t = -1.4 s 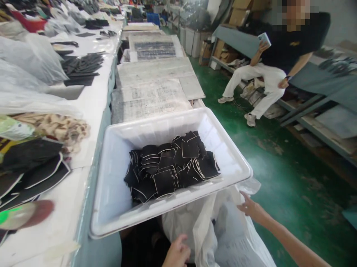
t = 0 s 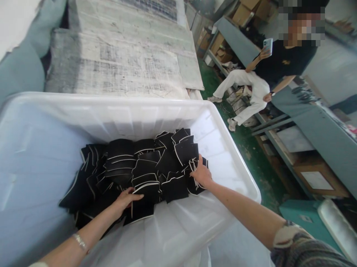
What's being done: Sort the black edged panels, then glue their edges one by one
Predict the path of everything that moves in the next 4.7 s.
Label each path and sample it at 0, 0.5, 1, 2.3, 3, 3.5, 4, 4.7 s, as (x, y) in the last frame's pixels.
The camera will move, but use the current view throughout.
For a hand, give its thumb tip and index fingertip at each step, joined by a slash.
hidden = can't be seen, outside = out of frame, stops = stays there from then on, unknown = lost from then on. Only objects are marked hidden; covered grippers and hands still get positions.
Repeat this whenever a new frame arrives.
small stack of black panels: (144, 196) (145, 190) (177, 186) hidden hidden hidden hidden hidden
small bunch of black panels: (197, 177) (200, 174) (198, 164) hidden hidden hidden hidden hidden
bunch of black white-edged panels: (120, 159) (120, 159) (120, 159) (120, 159) (120, 159) (118, 168) (116, 154) (110, 153)
left hand: (141, 193)/(137, 189) (150, 184)/(151, 178) (176, 186)/(174, 180) unknown
right hand: (193, 173)/(200, 155) (203, 169)/(204, 159) (204, 164)/(204, 152) unknown

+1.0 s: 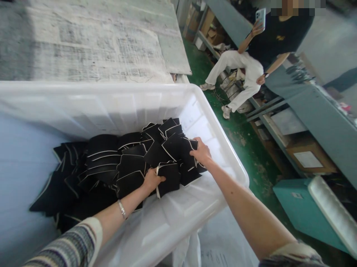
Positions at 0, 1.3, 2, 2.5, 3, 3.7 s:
bunch of black white-edged panels: (102, 157) (102, 157) (102, 157) (101, 165) (97, 151) (91, 150)

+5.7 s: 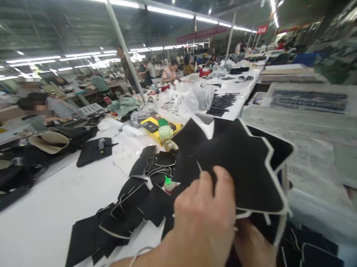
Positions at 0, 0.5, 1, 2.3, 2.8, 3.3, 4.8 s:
bunch of black white-edged panels: (237, 167) (131, 180) (147, 180) stops
bunch of black white-edged panels: hidden hidden hidden (217, 231) (223, 251) (225, 239) (221, 214)
left hand: (214, 191)/(218, 167) (120, 186)/(122, 179) unknown

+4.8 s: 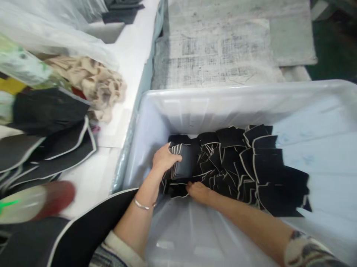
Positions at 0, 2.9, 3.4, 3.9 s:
bunch of black white-edged panels: (184, 163) outside hidden hidden
left hand: (180, 159)/(176, 152) outside unknown

